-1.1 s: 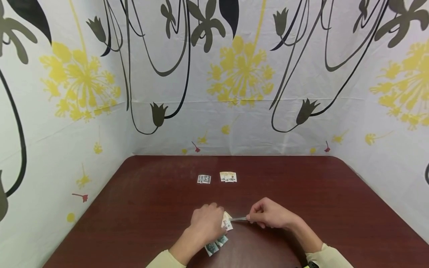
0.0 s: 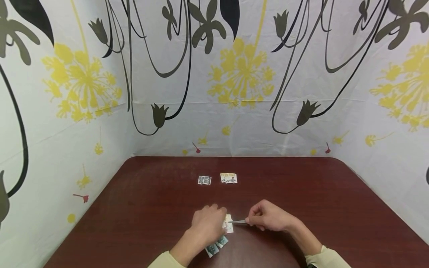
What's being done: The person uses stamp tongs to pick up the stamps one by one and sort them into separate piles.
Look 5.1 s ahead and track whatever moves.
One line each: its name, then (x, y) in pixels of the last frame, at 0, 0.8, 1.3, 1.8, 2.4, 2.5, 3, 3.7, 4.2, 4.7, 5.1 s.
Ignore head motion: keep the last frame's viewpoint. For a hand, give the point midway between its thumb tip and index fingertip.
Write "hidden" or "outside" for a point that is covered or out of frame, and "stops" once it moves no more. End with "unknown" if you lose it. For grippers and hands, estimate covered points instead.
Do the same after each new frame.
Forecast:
metal stamp tongs: (240, 222) (242, 219) (246, 213) (250, 209) (250, 202) (250, 202) (249, 200) (251, 194) (252, 190) (252, 184) (251, 181)
yellow and white stamp: (229, 223) (230, 221) (233, 214) (237, 208) (237, 202) (237, 200) (237, 199) (238, 193) (240, 188) (240, 184) (240, 181)
left hand: (229, 225) (227, 228) (226, 228) (222, 225) (220, 225) (220, 225) (221, 223) (222, 222) stops
right hand: (253, 225) (255, 222) (259, 218) (263, 214) (264, 208) (264, 207) (263, 205) (263, 199) (263, 194) (263, 188) (262, 185)

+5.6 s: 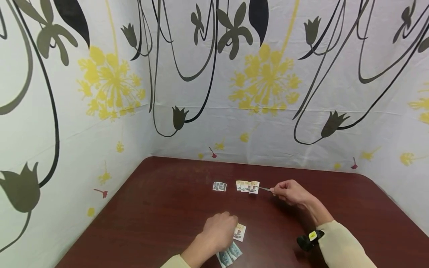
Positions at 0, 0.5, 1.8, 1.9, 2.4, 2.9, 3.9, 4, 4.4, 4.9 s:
metal stamp tongs: (266, 189) (264, 186) (264, 188) (265, 189) (269, 192) (266, 201) (257, 230) (256, 231) (254, 233) (254, 234)
right hand: (277, 194) (276, 191) (277, 192) (278, 193) (283, 197) (281, 206) (272, 236) (272, 237) (269, 239) (267, 240)

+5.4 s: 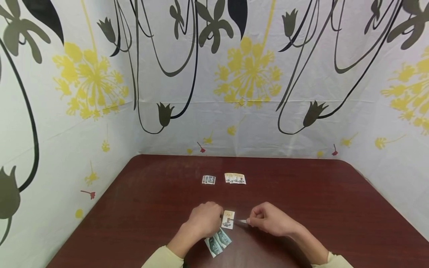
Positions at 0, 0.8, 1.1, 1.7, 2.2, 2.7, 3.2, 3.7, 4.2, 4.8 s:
metal stamp tongs: (242, 221) (245, 217) (247, 214) (253, 203) (257, 196) (260, 191) (260, 189) (260, 184) (261, 182) (258, 181)
yellow and white stamp: (228, 220) (232, 215) (234, 212) (240, 201) (245, 194) (247, 189) (248, 187) (248, 183) stops
right hand: (253, 226) (257, 221) (260, 219) (267, 208) (270, 200) (271, 195) (270, 191) (270, 186) (269, 184) (267, 181)

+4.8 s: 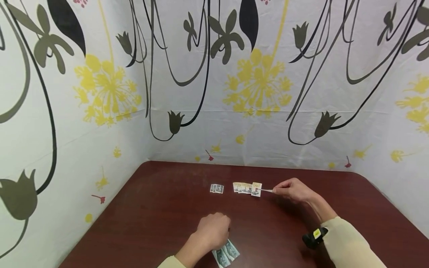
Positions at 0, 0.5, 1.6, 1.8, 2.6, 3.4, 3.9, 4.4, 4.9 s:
metal stamp tongs: (267, 191) (267, 188) (264, 188) (265, 189) (266, 196) (255, 218) (249, 235) (248, 240) (247, 242)
left hand: (231, 233) (232, 233) (231, 233) (231, 233) (232, 232) (233, 245) stops
right hand: (277, 191) (276, 189) (273, 188) (276, 190) (277, 199) (267, 221) (262, 237) (261, 243) (260, 245)

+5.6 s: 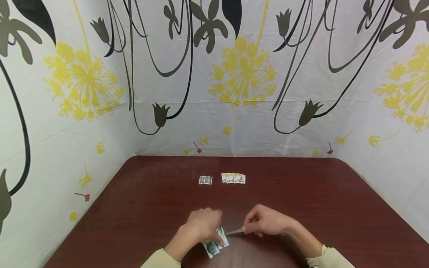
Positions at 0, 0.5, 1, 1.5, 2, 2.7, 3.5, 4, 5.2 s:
metal stamp tongs: (235, 232) (235, 234) (236, 232) (237, 230) (245, 221) (252, 213) (259, 202) (263, 198) (272, 189)
teal green stamp: (223, 237) (224, 237) (224, 236) (225, 233) (231, 224) (239, 215) (246, 203) (251, 198) (260, 188)
right hand: (248, 234) (247, 235) (248, 234) (250, 232) (257, 224) (261, 214) (270, 203) (274, 198) (281, 189)

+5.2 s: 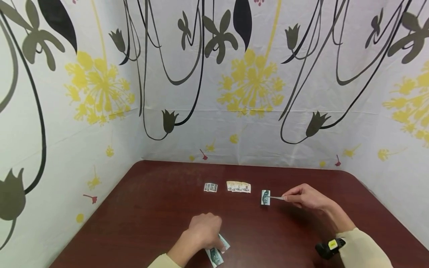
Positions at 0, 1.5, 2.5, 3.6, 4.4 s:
metal stamp tongs: (278, 198) (277, 189) (276, 189) (281, 191) (277, 196)
right hand: (287, 198) (285, 189) (284, 189) (290, 193) (286, 198)

